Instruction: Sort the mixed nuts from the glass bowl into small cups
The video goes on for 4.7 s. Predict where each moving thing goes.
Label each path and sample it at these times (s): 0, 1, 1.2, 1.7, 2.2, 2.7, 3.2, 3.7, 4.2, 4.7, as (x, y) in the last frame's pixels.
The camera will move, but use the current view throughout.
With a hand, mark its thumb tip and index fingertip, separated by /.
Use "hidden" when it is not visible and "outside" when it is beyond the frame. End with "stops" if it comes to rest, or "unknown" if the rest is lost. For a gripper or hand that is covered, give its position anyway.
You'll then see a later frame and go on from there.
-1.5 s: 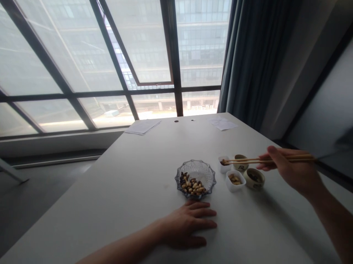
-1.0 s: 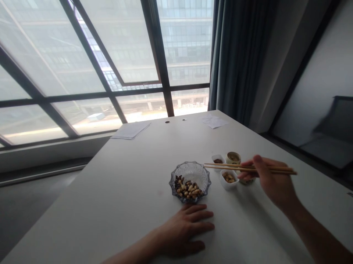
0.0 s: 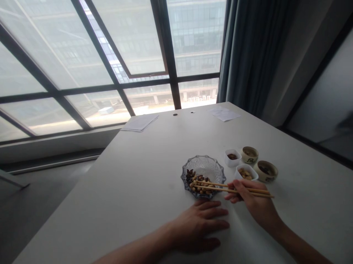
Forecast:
pair of wooden chopsticks: (232, 189) (232, 185) (231, 184) (232, 179) (232, 180) (233, 181) (284, 167) (281, 166) (228, 182) (238, 179)
small tan nut: hidden hidden (194, 176) (198, 169) (201, 170) (202, 169) (236, 140) hidden hidden hidden
pale oval nut: hidden hidden hidden hidden hidden hidden hidden hidden (196, 173) (202, 165)
left hand: (221, 248)/(231, 228) (220, 249)/(230, 229) (219, 250)/(230, 230) (219, 248)/(230, 230) (219, 248)/(229, 230) (219, 248)/(229, 230) (213, 245)/(227, 231) stops
right hand: (232, 181)/(227, 187) (235, 176)/(231, 181) (235, 175)/(231, 181) (233, 173)/(228, 177) (231, 175)/(227, 178) (232, 176)/(228, 179) (281, 158)/(275, 159) (281, 157)/(272, 160) (228, 177)/(222, 184) (243, 173)/(234, 178)

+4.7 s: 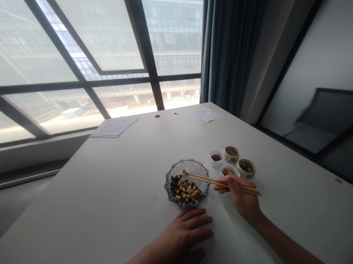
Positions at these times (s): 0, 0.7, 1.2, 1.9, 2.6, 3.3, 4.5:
pair of wooden chopsticks: (222, 183) (295, 193) (257, 191) (210, 187) (297, 210) (221, 194) (296, 206)
pale oval nut: (185, 172) (234, 165) hidden hidden hidden hidden hidden
pale oval nut: hidden hidden hidden (180, 183) (237, 169) hidden hidden
pale oval nut: hidden hidden hidden hidden hidden (185, 184) (236, 169)
right hand: (226, 177)/(218, 183) (300, 183)/(285, 185) (256, 180)/(245, 184) (208, 180)/(206, 191) (307, 201)/(289, 201) (218, 187)/(213, 198) (306, 197)/(288, 198)

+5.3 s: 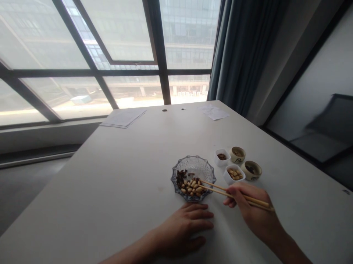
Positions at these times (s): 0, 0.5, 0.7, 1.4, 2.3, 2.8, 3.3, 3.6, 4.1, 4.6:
pair of wooden chopsticks: (236, 196) (247, 199) (283, 194) (297, 193) (266, 186) (289, 205) (277, 197) (299, 209) (301, 204) (232, 189)
white plastic cup of pale nuts: (234, 175) (234, 175) (234, 175) (234, 175) (228, 178) (228, 178) (233, 174) stops
pale oval nut: (199, 183) (204, 177) (227, 159) hidden hidden hidden hidden hidden hidden hidden
right hand: (230, 189)/(227, 201) (246, 185)/(238, 192) (293, 186)/(274, 186) (318, 186)/(292, 187) (260, 179)/(257, 183) (284, 187)/(271, 191) (271, 185)/(262, 188) (296, 190)/(277, 193) (301, 188)/(282, 192) (228, 184)/(227, 197)

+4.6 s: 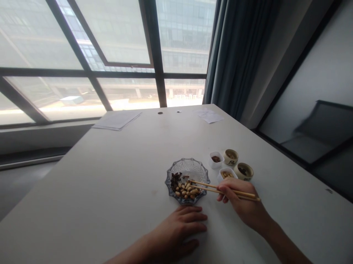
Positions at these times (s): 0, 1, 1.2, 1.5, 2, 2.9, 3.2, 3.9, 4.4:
pair of wooden chopsticks: (224, 191) (260, 186) (294, 203) (294, 206) (219, 195) (271, 169) (223, 180) (212, 186) (245, 173)
pale oval nut: hidden (207, 166) (231, 170) hidden hidden hidden hidden hidden hidden
small tan nut: hidden hidden hidden hidden hidden hidden hidden (181, 176) (208, 152)
right hand: (220, 186)/(220, 198) (260, 178)/(251, 180) (295, 189)/(282, 191) (297, 193)/(285, 196) (221, 189)/(216, 195) (273, 159)/(264, 165) (227, 172)/(220, 176) (213, 182)/(207, 186) (251, 167)/(241, 169)

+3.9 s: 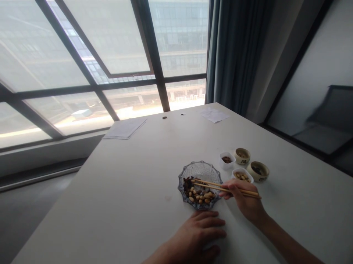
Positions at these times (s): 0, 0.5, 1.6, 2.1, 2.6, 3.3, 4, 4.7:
pair of wooden chopsticks: (226, 188) (261, 173) (245, 190) (255, 180) (287, 166) (242, 190) (269, 175) (236, 191)
small tan nut: (193, 180) (219, 154) hidden hidden hidden hidden hidden hidden
small tan nut: hidden hidden (206, 195) (210, 178) hidden hidden hidden hidden
right hand: (228, 184)/(222, 189) (267, 166)/(256, 169) (249, 174)/(242, 187) (265, 165)/(254, 176) (296, 156)/(281, 163) (242, 180)/(237, 189) (273, 166)/(262, 168) (235, 185)/(233, 194)

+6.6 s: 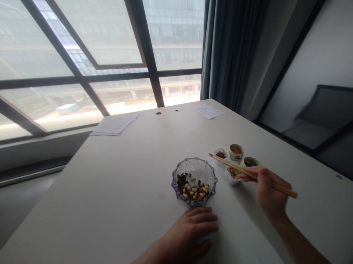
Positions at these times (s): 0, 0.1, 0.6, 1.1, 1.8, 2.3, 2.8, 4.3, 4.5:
pair of wooden chopsticks: (252, 175) (260, 171) (235, 182) (230, 184) (258, 173) (234, 184) (228, 187) (224, 184) (226, 183)
small reddish-brown nut: (210, 154) (218, 150) hidden hidden hidden hidden hidden hidden hidden
right hand: (257, 167)/(246, 172) (263, 163)/(252, 167) (239, 176)/(229, 180) (236, 173)/(229, 182) (267, 163)/(252, 169) (235, 178)/(227, 184) (227, 181)/(224, 188) (227, 179)/(223, 186) (228, 177)/(224, 182)

